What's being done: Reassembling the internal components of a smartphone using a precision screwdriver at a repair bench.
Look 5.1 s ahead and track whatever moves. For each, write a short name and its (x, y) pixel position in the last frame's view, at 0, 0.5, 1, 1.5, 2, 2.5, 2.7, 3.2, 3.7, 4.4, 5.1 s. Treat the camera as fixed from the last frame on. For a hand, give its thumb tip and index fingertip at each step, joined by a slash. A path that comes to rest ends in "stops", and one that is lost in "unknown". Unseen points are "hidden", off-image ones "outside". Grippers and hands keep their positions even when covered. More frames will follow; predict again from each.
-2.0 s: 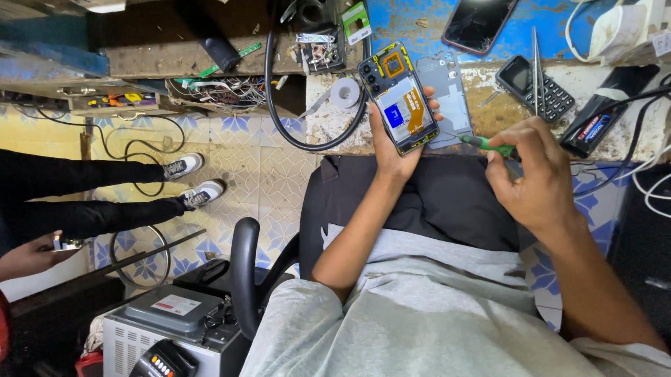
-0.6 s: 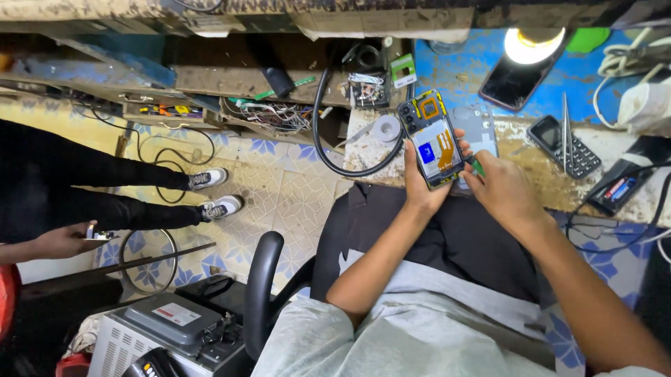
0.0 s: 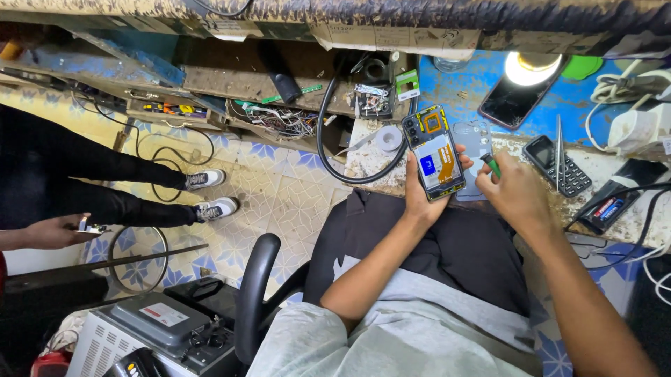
opened smartphone with exposed internals: (434, 153) (434, 153) (433, 154) (430, 156) (429, 157) (431, 157) (432, 159) (435, 159) (446, 155) (448, 150) (440, 154)
green precision screwdriver: (493, 167) (483, 166) (486, 169) (507, 210) (498, 209) (492, 216) (503, 214) (489, 209) (502, 205) (501, 203) (489, 204)
left hand: (410, 155)/(451, 141) (406, 152)/(451, 146) (406, 154)/(449, 146) (407, 160)/(449, 146) (405, 160)/(447, 146) (410, 162)/(448, 148) (410, 163)/(450, 149) (416, 163)/(451, 149) (428, 158)/(460, 146) (427, 156)/(460, 144) (419, 159)/(456, 148)
right hand: (485, 175)/(494, 177) (476, 172)/(482, 171) (482, 173)/(490, 175) (498, 205)/(508, 199) (486, 203)/(507, 202) (478, 221)/(489, 213) (489, 210)/(501, 210) (501, 210)/(510, 208) (513, 200)/(510, 195) (510, 202)/(509, 196) (505, 213)/(498, 203)

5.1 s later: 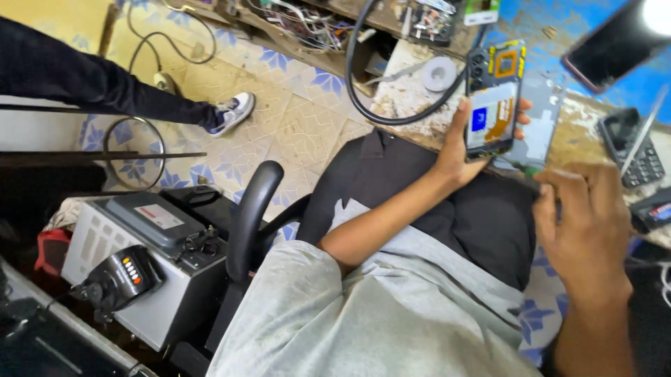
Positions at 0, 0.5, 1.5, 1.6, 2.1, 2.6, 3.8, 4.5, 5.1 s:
opened smartphone with exposed internals: (495, 99) (489, 96) (484, 98) (483, 97) (484, 97) (486, 100) (484, 100) stops
green precision screwdriver: (535, 173) (535, 180) (545, 180) (553, 181) (551, 179) (518, 161) (532, 149) (600, 161) (533, 182)
left hand: (466, 101)/(517, 95) (463, 99)/(517, 92) (454, 99)/(510, 89) (453, 99)/(509, 88) (455, 98)/(508, 86) (460, 108)/(516, 98) (450, 104)/(512, 102) stops
right hand: (550, 187)/(547, 174) (546, 182)/(548, 169) (547, 185)/(557, 178) (556, 188)/(566, 183) (549, 182)/(563, 176) (501, 162)/(514, 152) (517, 148)/(528, 145) (586, 147)/(565, 159) (540, 180)/(550, 183)

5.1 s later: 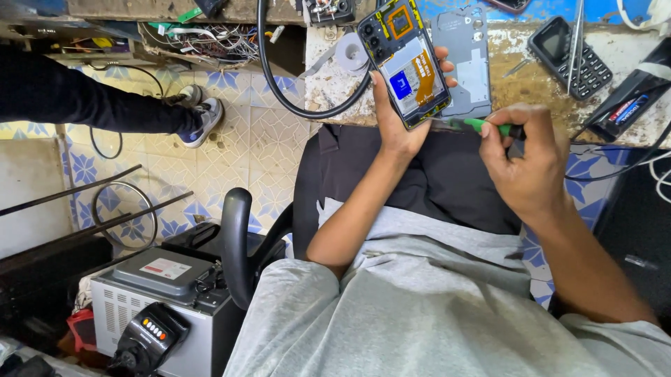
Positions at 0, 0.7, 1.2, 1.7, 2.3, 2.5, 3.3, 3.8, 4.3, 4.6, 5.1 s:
green precision screwdriver: (484, 127) (472, 137) (451, 131) (476, 136) (469, 132) (463, 130) (468, 134) (481, 135) (490, 131) (516, 137) (446, 124)
left hand: (376, 75)/(428, 43) (379, 81)/(428, 45) (381, 82)/(430, 51) (384, 81)/(435, 52) (382, 80)/(435, 51) (384, 77)/(439, 51) (384, 78)/(436, 49) (384, 77)/(441, 50) (385, 75)/(440, 48) (385, 77)/(439, 46) (391, 88)/(448, 56)
right hand: (491, 122)/(500, 123) (468, 142)/(474, 130) (474, 141)/(458, 134) (469, 145)/(477, 129) (466, 140)/(485, 129) (484, 138)/(474, 134) (478, 135)/(477, 127) (468, 138)/(480, 126) (498, 138)/(495, 128) (495, 135)/(506, 132) (432, 127)/(445, 119)

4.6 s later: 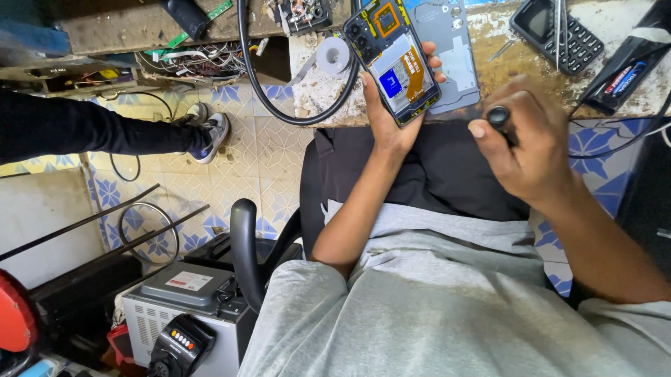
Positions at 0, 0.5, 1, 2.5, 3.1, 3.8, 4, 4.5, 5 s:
opened smartphone with exposed internals: (391, 60) (393, 61) (396, 60) (405, 55) (415, 46) (405, 52) (406, 53) (390, 63) (387, 68)
green precision screwdriver: (499, 121) (435, 115) (427, 116) (449, 109) (455, 105) (442, 107) (447, 107) (483, 66) (480, 122)
left hand: (364, 76)/(415, 39) (370, 86)/(423, 48) (373, 87)/(427, 49) (385, 77)/(427, 45) (409, 85)/(420, 43) (395, 79)/(420, 45) (390, 82)/(424, 45) (368, 83)/(420, 46) (364, 83)/(414, 46)
right hand: (477, 122)/(490, 118) (422, 120)/(434, 110) (426, 120)/(430, 111) (441, 113)/(444, 98) (450, 109)/(458, 101) (443, 107)/(445, 100) (446, 111)/(446, 99) (477, 66)/(481, 59) (473, 118)/(493, 109)

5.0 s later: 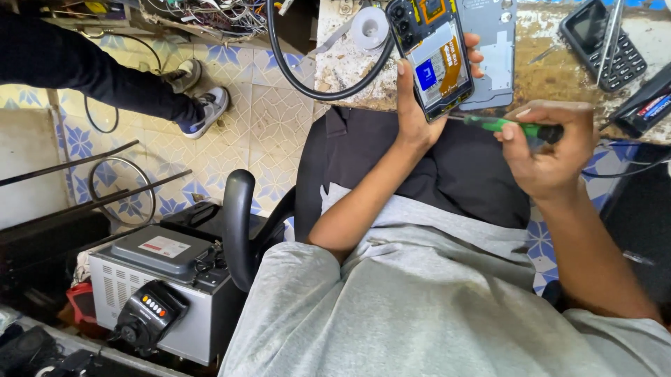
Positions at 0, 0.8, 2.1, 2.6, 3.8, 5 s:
green precision screwdriver: (514, 128) (474, 139) (458, 136) (466, 137) (476, 134) (485, 135)
right hand: (508, 122)/(530, 116) (475, 144)/(484, 141) (468, 152)/(465, 144) (471, 152)/(460, 146) (454, 159)/(479, 130) (484, 135)/(489, 126)

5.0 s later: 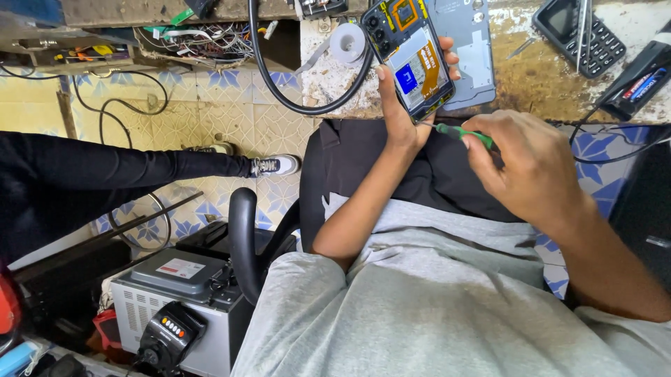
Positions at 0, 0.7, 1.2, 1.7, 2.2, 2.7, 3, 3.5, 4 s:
opened smartphone with exposed internals: (409, 58) (409, 61) (454, 85) (447, 82) (445, 80) (444, 81) (439, 101) (446, 111) (444, 110)
green precision screwdriver: (470, 135) (550, 82) (528, 77) (529, 79) (545, 81) (559, 89) (531, 114) (514, 134) (518, 129)
left hand: (382, 73)/(436, 40) (399, 79)/(439, 49) (465, 90)/(493, 70) (455, 82)/(487, 59) (446, 78)/(491, 54) (408, 83)/(473, 47) (384, 88)/(475, 57) (392, 86)/(491, 60) (395, 88)/(484, 57)
right hand: (469, 136)/(472, 127) (556, 89)/(562, 80) (532, 83)/(535, 72) (531, 87)/(536, 75) (545, 86)/(551, 78) (575, 98)/(599, 82) (553, 127)/(560, 114) (529, 144)/(536, 135) (532, 133)/(535, 129)

